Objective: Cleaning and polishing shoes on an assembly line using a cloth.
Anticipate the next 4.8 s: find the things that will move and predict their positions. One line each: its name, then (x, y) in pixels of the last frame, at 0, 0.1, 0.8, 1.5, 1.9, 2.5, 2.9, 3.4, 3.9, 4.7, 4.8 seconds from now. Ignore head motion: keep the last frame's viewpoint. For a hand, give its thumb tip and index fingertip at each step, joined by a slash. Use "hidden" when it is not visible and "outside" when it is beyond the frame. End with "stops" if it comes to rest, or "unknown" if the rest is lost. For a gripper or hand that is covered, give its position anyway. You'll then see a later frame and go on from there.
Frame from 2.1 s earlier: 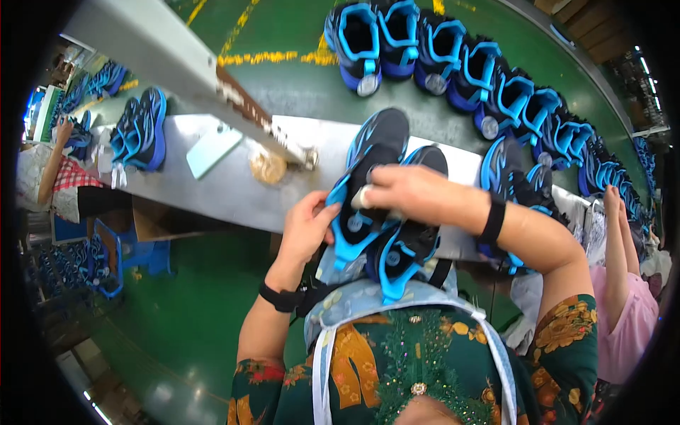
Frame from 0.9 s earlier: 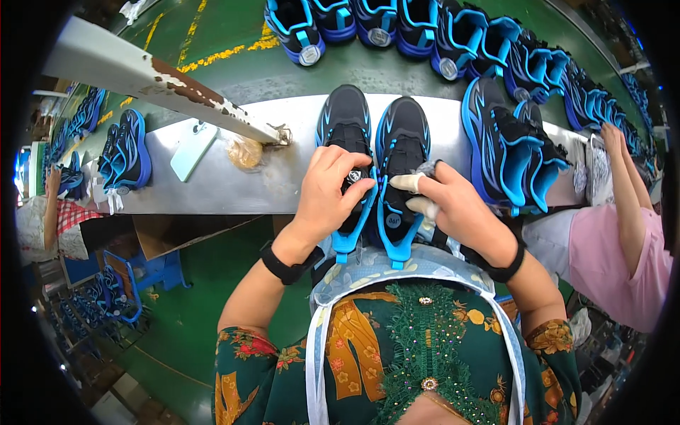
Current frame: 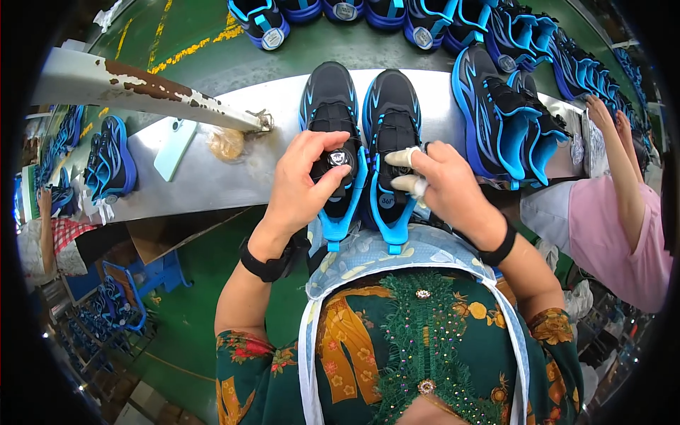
left hand: (344, 171)/(344, 140) (344, 171)/(343, 141) (341, 168)/(339, 125) (343, 177)/(346, 143) (346, 193)/(360, 155) (335, 182)/(353, 156) (339, 184)/(353, 193) (335, 190)/(346, 185) (343, 186)/(359, 188) (348, 184)/(369, 188) (349, 183)/(370, 188)
right hand: (397, 192)/(404, 165) (398, 180)/(407, 155) (405, 154)/(404, 127) (356, 130)/(332, 102) (358, 127)/(329, 99) (348, 128)/(324, 97) (348, 129)/(327, 100) (349, 173)/(327, 156) (349, 171)/(344, 155) (346, 177)/(340, 163) (347, 176)/(341, 164)

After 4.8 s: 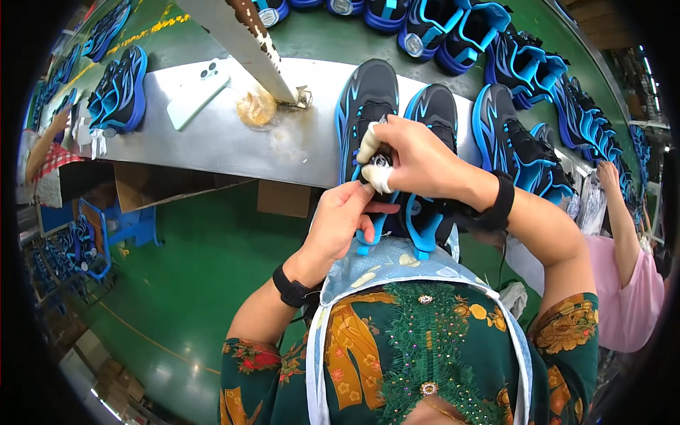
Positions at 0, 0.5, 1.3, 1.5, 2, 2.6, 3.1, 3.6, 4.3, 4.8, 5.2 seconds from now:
black and blue sneaker, left foot: (368, 143) (373, 145) (375, 146) (377, 147) (382, 147) (381, 149) (381, 149) (381, 149) (381, 149) (381, 149) (388, 130)
pair of black and blue sneakers: (521, 149) (521, 149) (521, 149) (521, 149) (521, 149) (521, 149) (521, 149) (521, 149) (521, 149) (521, 149) (516, 163)
left hand: (370, 178)/(386, 189) (369, 177)/(381, 192) (365, 182)/(379, 193) (374, 179)/(385, 190) (371, 206)/(364, 197) (416, 199)/(421, 207) (429, 197)/(431, 203) (433, 194)/(437, 201) (429, 196)/(435, 203) (430, 201)/(437, 206) (420, 219)/(411, 157)
right hand: (372, 171)/(370, 157) (384, 178)/(384, 146) (390, 173)/(394, 151) (390, 175)/(376, 149) (441, 194)/(437, 168) (440, 191)/(425, 165) (442, 189)/(451, 164) (449, 192)/(446, 165) (457, 194)/(448, 165) (451, 189)/(465, 177) (519, 180)/(541, 165)

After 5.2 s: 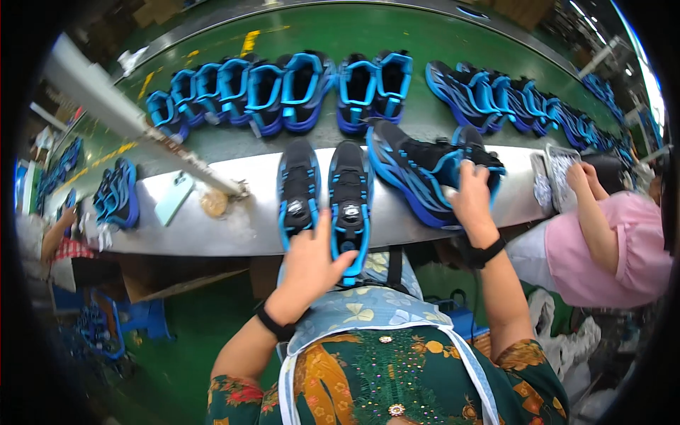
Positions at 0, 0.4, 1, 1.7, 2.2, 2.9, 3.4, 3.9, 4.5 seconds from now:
black and blue sneaker, left foot: (299, 193) (248, 221) (80, 137) (127, 125) (127, 125) (127, 125) (127, 125) hidden hidden
black and blue sneaker, right foot: (350, 207) (287, 265) (109, 117) (141, 121) (141, 121) (141, 121) (141, 121) hidden hidden
pair of black and blue sneakers: (438, 175) (492, 174) stops
pair of black and blue sneakers with tag: (176, 106) (176, 106) (176, 106) (143, 112) (139, 138) (157, 214) stops
black and blue sneaker, left foot: (212, 92) (212, 92) (212, 92) (286, 57) (302, 165) (297, 199) (297, 199) (297, 199) (303, 201)
black and blue sneaker, right foot: (236, 90) (236, 90) (236, 91) (301, 37) (326, 154) (345, 209) (354, 210) (348, 211) (342, 216)
left hand: (349, 256)/(321, 208) (248, 274)/(256, 248) (95, 132)/(95, 127) (170, 95)/(165, 103) (153, 144)/(149, 148) (342, 270)/(351, 263) (355, 246)/(360, 253) (345, 253)/(353, 262) (304, 227)/(312, 233)
right hand: (450, 189)/(463, 164) (513, 188)/(516, 173) (226, 106)/(213, 85) (322, 70)/(309, 57) (365, 200)/(344, 183) (397, 198)/(361, 167) (368, 223)/(351, 214) (375, 228)/(372, 209) (317, 211)/(293, 200)

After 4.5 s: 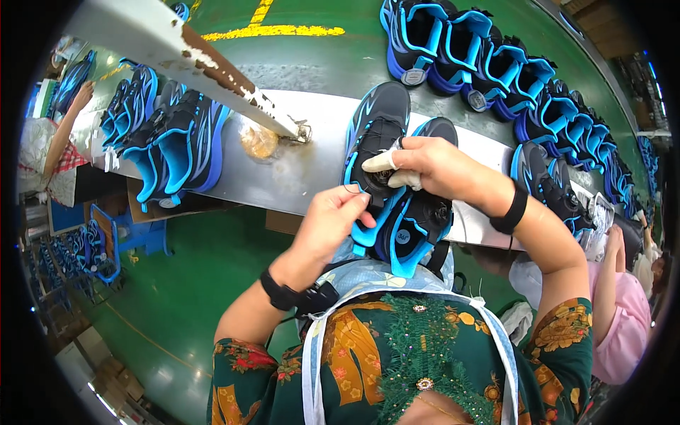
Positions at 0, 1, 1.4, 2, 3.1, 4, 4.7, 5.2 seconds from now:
black and blue sneaker, right foot: (423, 202) (438, 197) (428, 197) (429, 196) (425, 200) (428, 201) (424, 206) (424, 206)
left hand: (370, 197)/(375, 203) (378, 194)/(396, 168) (370, 192)/(388, 158) (374, 195)/(389, 162) (414, 220)/(418, 234) (419, 238)/(423, 245) (380, 209)/(401, 171) (377, 197)/(385, 159)
right hand: (394, 186)/(371, 167) (432, 230)/(445, 209) (422, 242)/(434, 213) (422, 230)/(436, 209) (426, 182)/(423, 166) (423, 227)/(436, 207) (389, 155)/(381, 115) (390, 157)/(383, 117)

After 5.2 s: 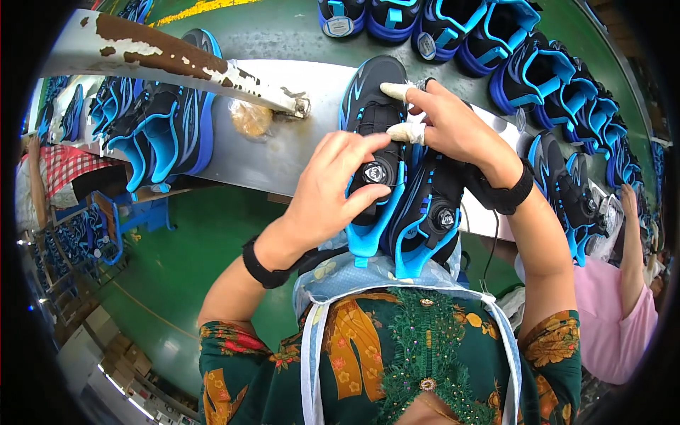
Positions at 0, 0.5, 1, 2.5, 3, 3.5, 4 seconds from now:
black and blue sneaker, left foot: (374, 157) (379, 156) (325, 155) outside stops
black and blue sneaker, right foot: (430, 200) (430, 200) (344, 240) outside stops
black and blue sneaker, left foot: (342, 16) (342, 16) (342, 16) (342, 16) (342, 16) (342, 16) (379, 119)
black and blue sneaker, right foot: (393, 19) (393, 19) (393, 19) (393, 19) (424, 145) (437, 154) (440, 173)
left hand: (377, 184)/(389, 141) (351, 181)/(369, 134) (281, 232)/(335, 177) (401, 238)/(404, 238) (414, 193)/(415, 198) (408, 217)/(416, 215) (352, 168)/(367, 172)
right hand: (395, 137)/(389, 89) (421, 139)/(417, 96) (453, 181)/(447, 137) (482, 183)/(456, 126) (452, 179)/(428, 162) (456, 182)/(452, 155) (401, 147)/(368, 126)

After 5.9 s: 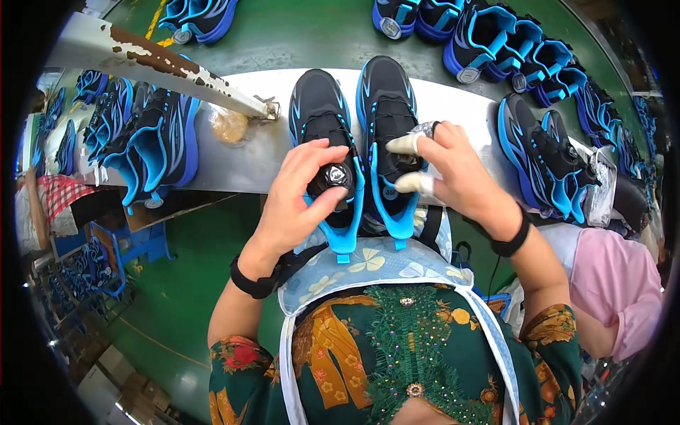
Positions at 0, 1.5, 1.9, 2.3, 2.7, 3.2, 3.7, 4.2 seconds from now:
black and blue sneaker, right foot: (389, 143) (387, 144) (395, 156) (395, 154) (392, 155) (400, 153) (401, 155) (397, 158)
left hand: (337, 193)/(342, 154) (388, 204)/(392, 205) (390, 182)/(397, 191) (398, 192)/(407, 197) (396, 194)/(409, 199) (415, 186)/(408, 150) (414, 179)/(421, 145) (414, 198)/(423, 195)
right hand: (403, 182)/(403, 153) (392, 157)/(385, 133) (414, 147)/(393, 123) (407, 193)/(402, 158) (412, 191)/(400, 163) (417, 206)/(430, 152) (423, 198)/(431, 154) (403, 182)/(407, 155)

